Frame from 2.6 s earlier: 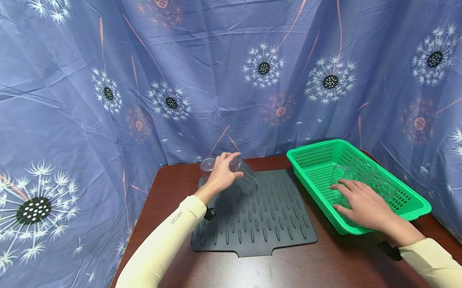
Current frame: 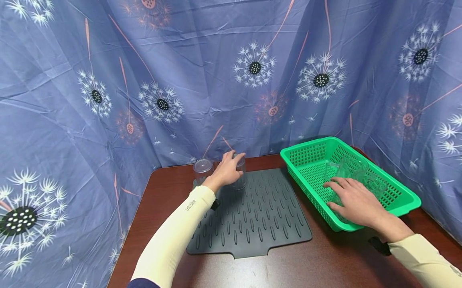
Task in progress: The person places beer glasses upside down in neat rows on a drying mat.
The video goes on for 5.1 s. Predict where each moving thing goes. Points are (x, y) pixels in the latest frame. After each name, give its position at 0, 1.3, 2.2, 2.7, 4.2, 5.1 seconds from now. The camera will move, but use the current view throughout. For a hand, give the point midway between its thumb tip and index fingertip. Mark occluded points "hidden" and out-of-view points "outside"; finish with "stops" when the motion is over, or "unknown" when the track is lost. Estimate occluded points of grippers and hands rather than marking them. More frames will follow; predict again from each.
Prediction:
clear beer glass with handle: (339, 200) (339, 200) (339, 200) (340, 200) (341, 196) (338, 188)
left hand: (248, 162) (239, 167) (238, 195) (238, 207) (234, 224) (235, 225)

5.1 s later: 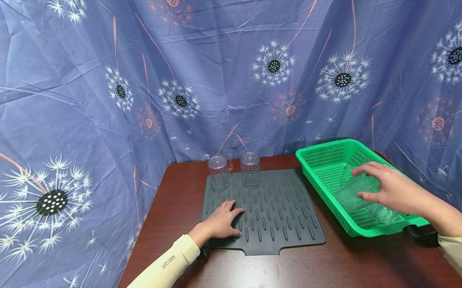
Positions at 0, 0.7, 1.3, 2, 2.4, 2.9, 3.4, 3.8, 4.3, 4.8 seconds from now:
clear beer glass with handle: (357, 192) (345, 179) (323, 180) (304, 184) (297, 185) (289, 190) (283, 193) (278, 195) (274, 197) (270, 197)
left hand: (247, 223) (247, 222) (248, 220) (248, 218) (247, 217) (248, 214) (252, 209) (256, 202) (260, 197) (260, 193)
right hand: (358, 187) (350, 173) (333, 172) (317, 172) (311, 174) (302, 178) (296, 182) (292, 184) (289, 186) (284, 187)

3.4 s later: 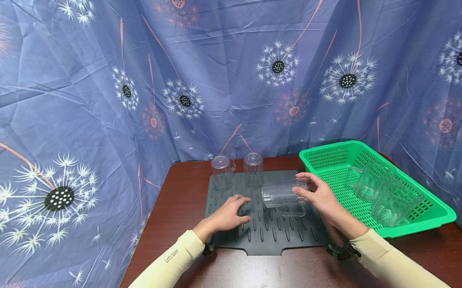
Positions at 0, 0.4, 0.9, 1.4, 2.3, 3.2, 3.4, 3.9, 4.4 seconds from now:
clear beer glass with handle: (285, 194) (280, 196) (276, 197) (272, 198) (271, 199) (270, 195) (270, 193) (270, 189) (274, 183)
left hand: (255, 209) (258, 203) (262, 198) (262, 194) (264, 191) (263, 184) (264, 183) (268, 178) (277, 175)
right hand: (299, 183) (294, 185) (291, 187) (287, 188) (287, 191) (326, 181) (339, 178) (364, 175) (374, 176)

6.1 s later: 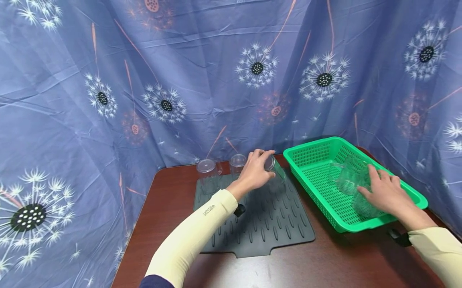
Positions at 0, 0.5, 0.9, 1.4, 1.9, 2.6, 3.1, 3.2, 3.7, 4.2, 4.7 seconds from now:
left hand: (280, 162) (282, 163) (283, 163) (283, 162) (285, 161) (286, 161) (284, 162) (284, 162) (278, 169) (273, 178) (266, 191)
right hand: (370, 175) (373, 178) (371, 180) (372, 180) (373, 180) (372, 180) (372, 181) (372, 181) (369, 184) (365, 185) (363, 184)

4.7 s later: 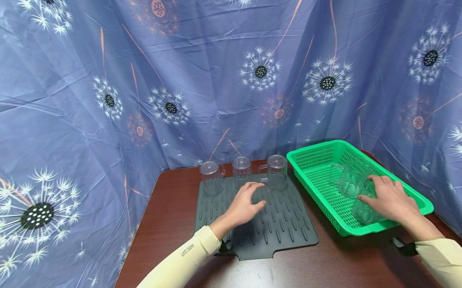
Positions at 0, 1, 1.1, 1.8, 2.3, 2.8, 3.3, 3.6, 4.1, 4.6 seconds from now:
clear beer glass with handle: (370, 206) (367, 206) (367, 206) (363, 203) (359, 195) (348, 185) (330, 180) (314, 184) (296, 189) (285, 193)
left hand: (269, 193) (255, 212) (255, 213) (254, 223) (254, 224) (253, 223) (253, 223) (253, 222) (253, 221) (251, 214)
right hand: (367, 187) (369, 186) (369, 187) (367, 183) (365, 177) (359, 166) (343, 164) (329, 167) (310, 172) (298, 176)

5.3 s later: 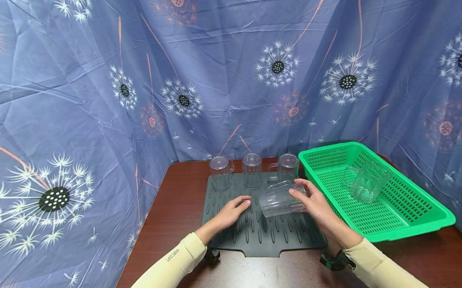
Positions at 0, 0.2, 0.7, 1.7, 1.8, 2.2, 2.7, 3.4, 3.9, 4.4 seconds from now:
clear beer glass with handle: (284, 200) (281, 201) (273, 202) (263, 203) (262, 203) (257, 202) (249, 202) (230, 201) (221, 201) (215, 200)
left hand: (255, 200) (254, 199) (257, 202) (254, 200) (252, 199) (247, 194) (240, 192) (228, 191) (224, 192) (221, 191)
right hand: (297, 185) (294, 187) (287, 190) (279, 193) (278, 193) (274, 194) (272, 196) (277, 196) (279, 196) (282, 196)

